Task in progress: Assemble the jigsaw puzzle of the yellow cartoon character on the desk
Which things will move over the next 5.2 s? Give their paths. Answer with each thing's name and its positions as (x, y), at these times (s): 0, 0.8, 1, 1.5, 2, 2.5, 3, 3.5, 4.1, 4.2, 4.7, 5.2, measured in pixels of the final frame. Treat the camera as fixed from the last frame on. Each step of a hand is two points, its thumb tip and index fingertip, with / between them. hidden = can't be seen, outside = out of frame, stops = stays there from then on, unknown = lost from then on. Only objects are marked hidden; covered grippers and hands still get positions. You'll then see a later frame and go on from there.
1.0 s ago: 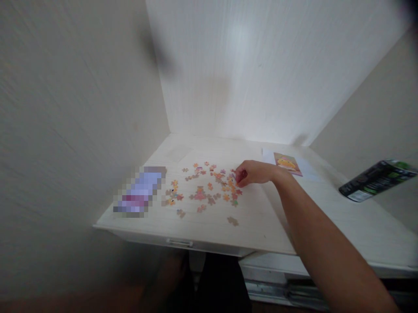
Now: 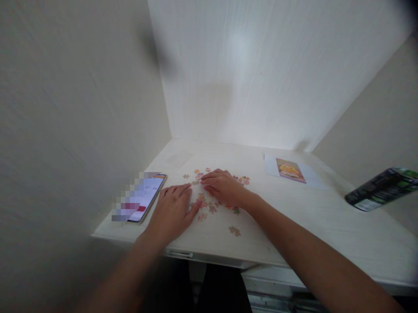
orange puzzle piece: hidden hidden hidden (223, 175) (214, 178) (219, 183) (222, 183) (224, 186) (224, 185) (224, 184) stops
left hand: (201, 203)/(195, 191) (201, 204)/(199, 194) (200, 202)/(197, 193) (197, 200)/(193, 188) (192, 200)/(194, 189) (198, 209)/(201, 198) (201, 209)/(203, 197) (200, 210)/(202, 199) (198, 207)/(202, 198) (189, 203)/(194, 195) (183, 233)/(186, 226) (184, 231)/(187, 223)
right hand: (207, 186)/(201, 185) (198, 192)/(192, 190) (198, 191)/(193, 192) (227, 173)/(221, 171) (219, 178)/(213, 178) (223, 183)/(220, 183) (226, 182)/(225, 180) (227, 187)/(226, 181) (227, 187)/(227, 181) (227, 186)/(227, 181) (225, 185)/(227, 181) (225, 182)/(226, 181)

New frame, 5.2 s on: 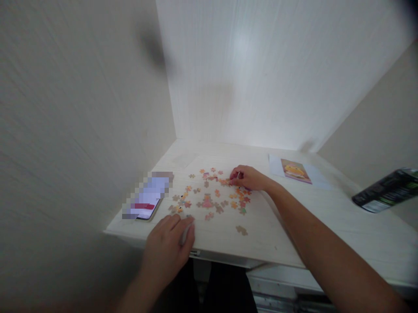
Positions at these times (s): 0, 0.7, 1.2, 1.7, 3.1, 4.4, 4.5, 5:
pink puzzle piece: hidden hidden hidden (236, 170) (249, 173) (249, 173) (248, 172) (241, 170)
left hand: (192, 229)/(194, 221) (192, 229)/(195, 217) (192, 229)/(195, 218) (193, 229)/(194, 221) (214, 252)/(217, 244) stops
right hand: (230, 183)/(231, 181) (231, 178)/(234, 180) (231, 178)/(235, 181) (239, 169)/(235, 168) (249, 174)/(254, 175) (250, 173)/(254, 175) (249, 172)/(254, 174) (242, 170)/(247, 173)

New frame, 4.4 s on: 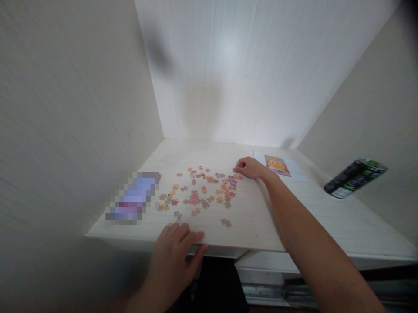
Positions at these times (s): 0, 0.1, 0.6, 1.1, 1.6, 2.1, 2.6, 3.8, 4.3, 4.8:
pink puzzle piece: (234, 170) (234, 169) (227, 167) (209, 170) (213, 170) (217, 167) (217, 166) (207, 173) (221, 165) (218, 172)
left hand: (202, 246)/(202, 237) (201, 246)/(202, 237) (201, 245)/(202, 238) (200, 246)/(201, 235) (158, 221)/(156, 210) (162, 209)/(163, 201) (155, 203)/(161, 198) (201, 176)/(206, 175) (203, 179)/(205, 180) (199, 178)/(201, 179)
right hand: (235, 170)/(239, 171) (235, 169)/(239, 171) (228, 167)/(233, 170) (212, 171)/(217, 173) (214, 170)/(218, 172) (218, 166)/(222, 170) (219, 166)/(222, 169) (212, 180)/(207, 178) (223, 166)/(221, 165) (221, 175)/(217, 173)

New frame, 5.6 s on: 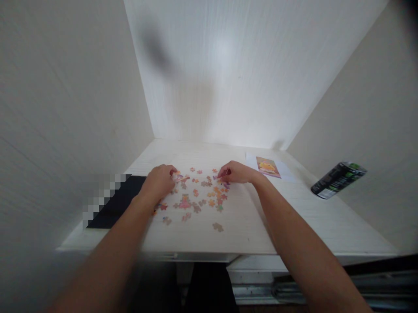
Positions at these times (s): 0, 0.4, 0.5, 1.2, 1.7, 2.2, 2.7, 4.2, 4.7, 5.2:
left hand: (171, 177)/(177, 173) (167, 177)/(174, 171) (165, 176)/(172, 169) (154, 184)/(163, 176) (159, 195)/(166, 188) (172, 209)/(170, 202) (173, 211)/(175, 207) (165, 211)/(173, 204) stops
right hand: (223, 179)/(218, 179) (220, 168)/(217, 169) (220, 167)/(216, 169) (218, 169)/(215, 170) (216, 170)/(214, 171) (216, 170)/(214, 171) (218, 169)/(215, 170) (228, 187)/(221, 185) (226, 187)/(223, 186) (216, 193)/(214, 192)

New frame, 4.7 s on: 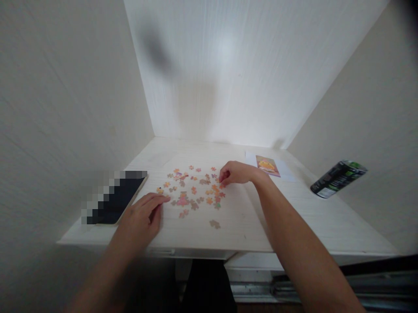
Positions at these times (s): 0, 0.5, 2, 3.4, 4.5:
yellow puzzle piece: (215, 188) (209, 190) (186, 196) (181, 202) (185, 209)
left hand: (164, 207)/(170, 201) (164, 208)/(171, 203) (175, 220)/(182, 204) (176, 221)/(182, 204) (174, 210)/(172, 196)
right hand: (224, 185)/(221, 184) (214, 191)/(212, 190) (192, 197)/(186, 197) (185, 202)/(181, 202) (203, 180)/(195, 178)

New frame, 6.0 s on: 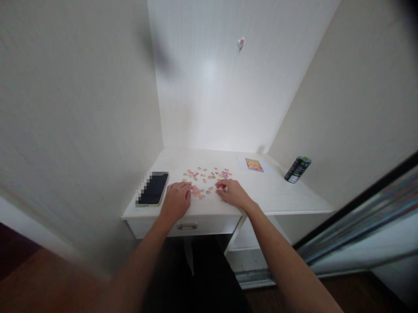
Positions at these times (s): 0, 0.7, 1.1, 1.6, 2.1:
yellow puzzle piece: (201, 197) (201, 197) (201, 197) (201, 197) (195, 206)
left hand: (189, 191)/(194, 189) (184, 182)/(185, 179) (188, 181)/(189, 180) (195, 200)/(196, 201) (196, 212)/(197, 206)
right hand: (220, 190)/(216, 188) (225, 184)/(223, 180) (224, 186)/(222, 182) (214, 194)/(211, 191) (212, 196)/(209, 196)

